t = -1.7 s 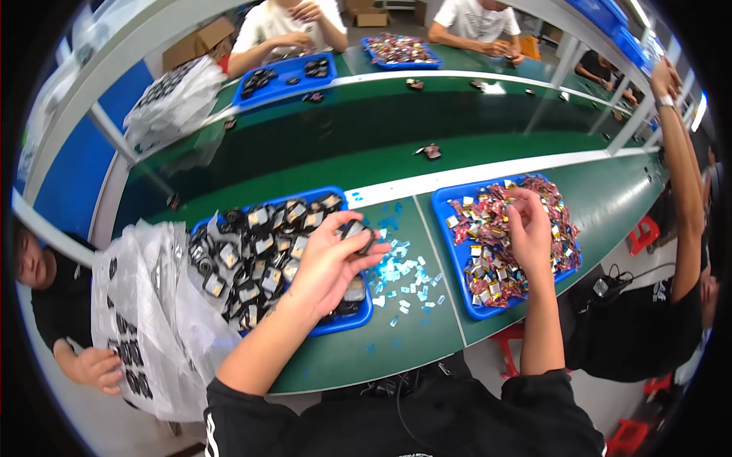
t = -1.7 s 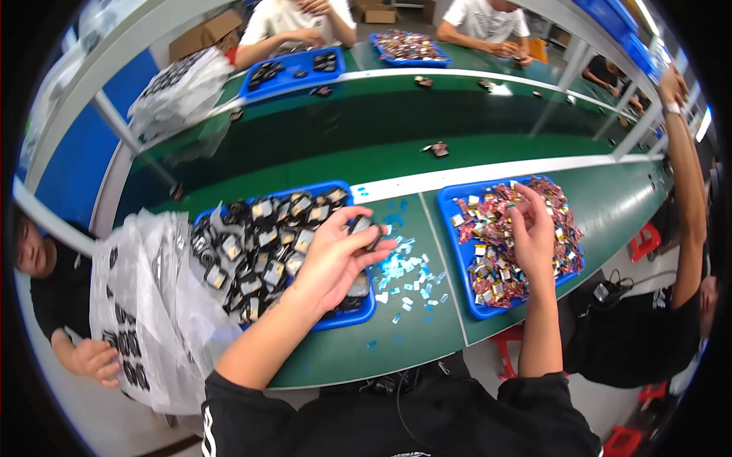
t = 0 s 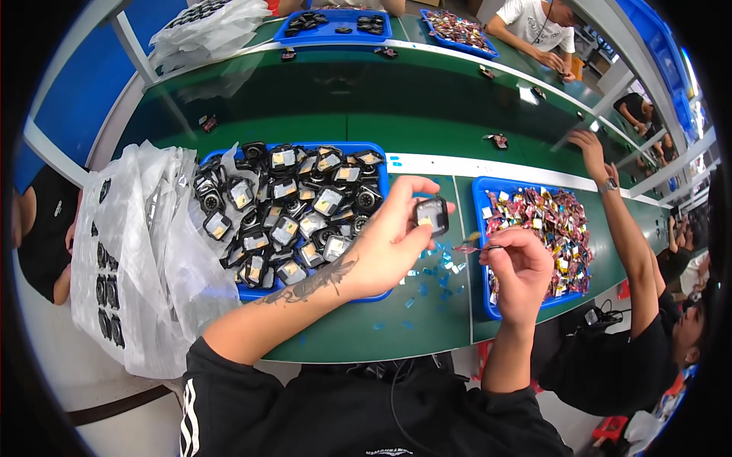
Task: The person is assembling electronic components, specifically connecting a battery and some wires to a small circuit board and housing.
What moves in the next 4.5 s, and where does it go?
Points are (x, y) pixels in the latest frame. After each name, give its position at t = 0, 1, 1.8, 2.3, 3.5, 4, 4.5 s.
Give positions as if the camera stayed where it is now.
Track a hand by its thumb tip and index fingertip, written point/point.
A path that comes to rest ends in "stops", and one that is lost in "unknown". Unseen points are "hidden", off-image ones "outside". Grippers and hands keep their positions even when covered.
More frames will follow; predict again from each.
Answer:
black watch housing: (430, 216) (467, 215) (480, 229) (492, 237) (478, 238) (470, 254) (476, 243)
red circuit board with battery: (475, 246) (479, 256) (474, 260) (483, 271) (484, 268) (475, 272) (474, 265)
left hand: (435, 226)/(448, 209) (433, 214)/(446, 204) (441, 250)/(454, 221) (442, 258)/(458, 228) (440, 261)/(463, 249) (447, 277)/(453, 267) (447, 272)/(466, 247)
right hand: (488, 253)/(490, 243) (468, 255)/(470, 240) (459, 249)/(466, 242) (460, 252)/(478, 258) (483, 264)/(477, 261) (467, 275)/(483, 251) (462, 267)/(491, 252)

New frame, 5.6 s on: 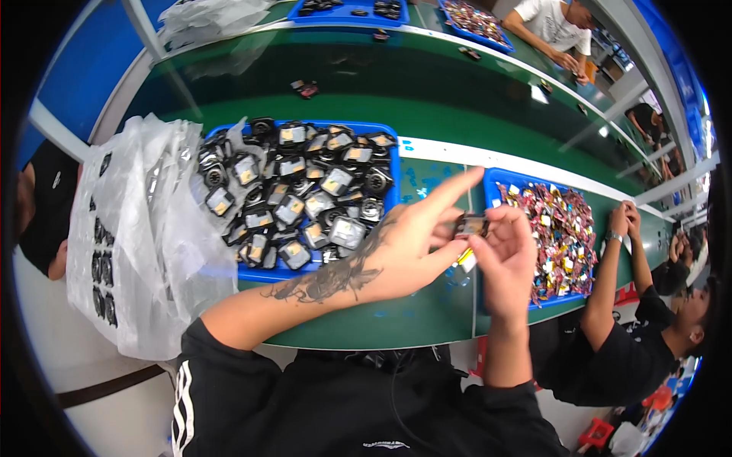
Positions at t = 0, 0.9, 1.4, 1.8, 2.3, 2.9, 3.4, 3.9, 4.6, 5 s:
black watch housing: (471, 226) (522, 135) stops
red circuit board with battery: (470, 233) (519, 132) stops
black watch housing: hidden (396, 175) (425, 179) (423, 192) (456, 220) (462, 243) (441, 221) (457, 211) (469, 214) (470, 217)
red circuit board with battery: hidden hidden hidden (516, 221) (487, 272) (477, 276) (465, 242) (458, 233) (459, 244) (460, 247)
left hand: (457, 239)/(471, 195) (397, 164)/(397, 152) (418, 164)/(433, 169) (436, 190)/(439, 172) (462, 279)/(476, 249) (457, 286)/(465, 276) (458, 249)/(465, 241) (448, 232)/(459, 176) (457, 240)/(471, 197) (454, 242)/(471, 200)
right hand: (470, 233)/(488, 205) (412, 183)/(409, 181) (511, 212)/(519, 205) (527, 230)/(531, 228) (499, 262)/(504, 254) (483, 253)/(480, 261) (470, 244)/(473, 228) (465, 231)/(468, 217) (467, 233)/(473, 228) (466, 231)/(472, 229)

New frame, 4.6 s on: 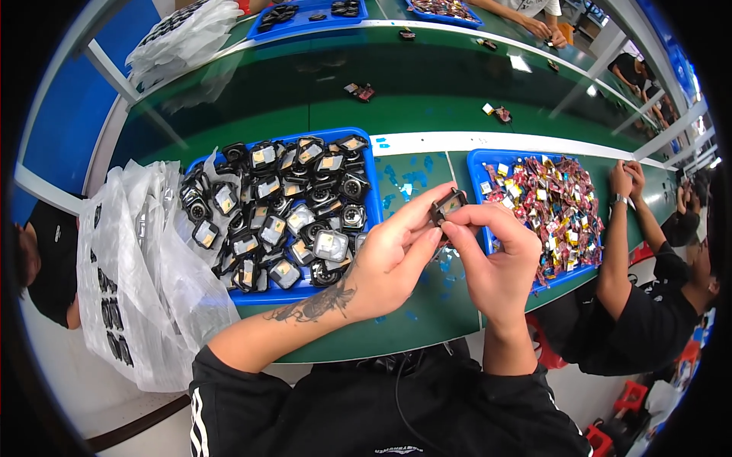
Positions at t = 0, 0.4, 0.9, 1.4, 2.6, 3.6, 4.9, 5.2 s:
black watch housing: (450, 206) (454, 208) (453, 208) (465, 223) (470, 217) (462, 237) (481, 240) (471, 242)
red circuit board with battery: (443, 239) (447, 241) (447, 245) (456, 251) (487, 252) (478, 264) (488, 248) (477, 248)
left hand: (439, 235)/(449, 187) (437, 238)/(450, 190) (438, 236)/(447, 190) (435, 238)/(454, 204) (437, 251)/(463, 223) (429, 253)/(455, 238) (445, 261)/(461, 233) (444, 265)/(463, 231)
right hand: (450, 226)/(455, 220) (449, 224)/(454, 221) (448, 226)/(455, 223) (456, 233)/(484, 229) (488, 234)/(483, 217) (464, 264)/(463, 255) (458, 251)/(481, 227) (455, 256)/(475, 224)

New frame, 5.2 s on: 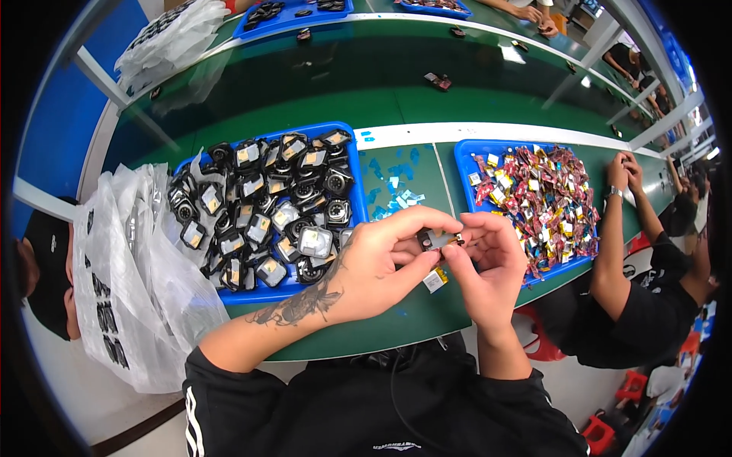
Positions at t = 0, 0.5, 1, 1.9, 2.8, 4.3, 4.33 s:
black watch housing: (440, 238) (292, 256) (417, 97) (483, 100) stops
red circuit board with battery: (447, 243) (296, 258) (409, 97) (481, 100) stops
black watch housing: hidden hidden hidden (404, 183) (406, 219) (411, 243) (412, 245)
red circuit board with battery: hidden hidden hidden (489, 194) (445, 233) (436, 253) (439, 254)
left hand: (430, 259)/(449, 224) (429, 248)/(430, 197) (335, 208)/(342, 175) (382, 160)/(409, 174) (436, 243)/(436, 232) (440, 259)/(441, 265) (440, 262)/(442, 268)
right hand: (442, 250)/(462, 216) (440, 241)/(450, 208) (416, 99)/(424, 103) (492, 192)/(497, 186) (451, 221)/(454, 211) (443, 245)/(432, 224) (442, 249)/(432, 231)

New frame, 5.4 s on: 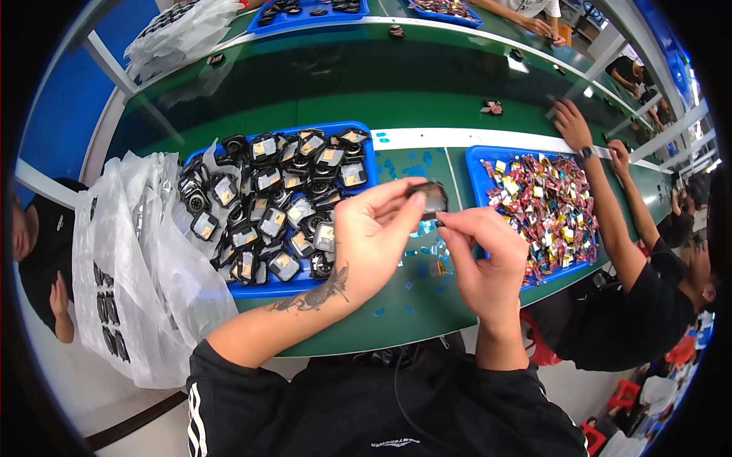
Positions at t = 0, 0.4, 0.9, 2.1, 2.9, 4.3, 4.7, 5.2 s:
black watch housing: (429, 199) (460, 205) (467, 207) (478, 223) (475, 217) (466, 234) (479, 220) (473, 222)
red circuit board with battery: (439, 243) (452, 237) (460, 240) (475, 252) (471, 250) (476, 248) (479, 242) (470, 243)
left hand: (420, 198)/(423, 183) (437, 226)/(446, 195) (439, 229)/(449, 198) (434, 232)/(448, 204) (426, 241)/(463, 229) (443, 259)/(450, 250) (440, 254)/(459, 227) (450, 253)/(466, 224)
right hand: (446, 228)/(446, 216) (454, 224)/(459, 216) (456, 228)/(460, 220) (452, 229)/(481, 225) (471, 250)/(470, 238) (470, 254)/(482, 247) (466, 249)/(493, 236) (473, 245)/(499, 252)

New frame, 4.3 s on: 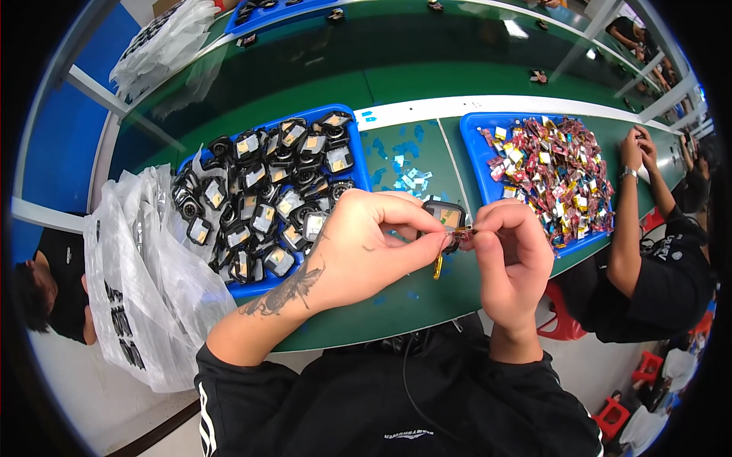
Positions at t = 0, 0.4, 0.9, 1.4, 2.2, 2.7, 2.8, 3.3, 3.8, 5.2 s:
black watch housing: (444, 217) (455, 200) (446, 203) (442, 207) (393, 72) (436, 62) stops
red circuit board with battery: (456, 234) (457, 228) (447, 229) (439, 222) (391, 77) (430, 60) stops
black watch housing: hidden hidden hidden hidden hidden hidden hidden (333, 143) (383, 193) (404, 179)
red circuit board with battery: hidden hidden hidden hidden hidden hidden hidden hidden (459, 203) (435, 216)
left hand: (437, 243)/(445, 232) (434, 237)/(453, 206) (444, 235)/(460, 201) (444, 229)/(458, 201) (321, 140)/(323, 96) (309, 160)/(311, 144) (308, 160)/(310, 147) (344, 156)/(341, 116) (420, 202)/(429, 169) (412, 216)/(415, 208)
right hand: (468, 235)/(480, 227) (463, 229)/(492, 213) (471, 225)/(500, 231) (461, 220)/(496, 203) (427, 86)/(434, 66) (470, 64)/(477, 61) (486, 74)/(491, 72) (514, 130)/(523, 129) (462, 196)/(465, 181) (437, 210)/(443, 211)

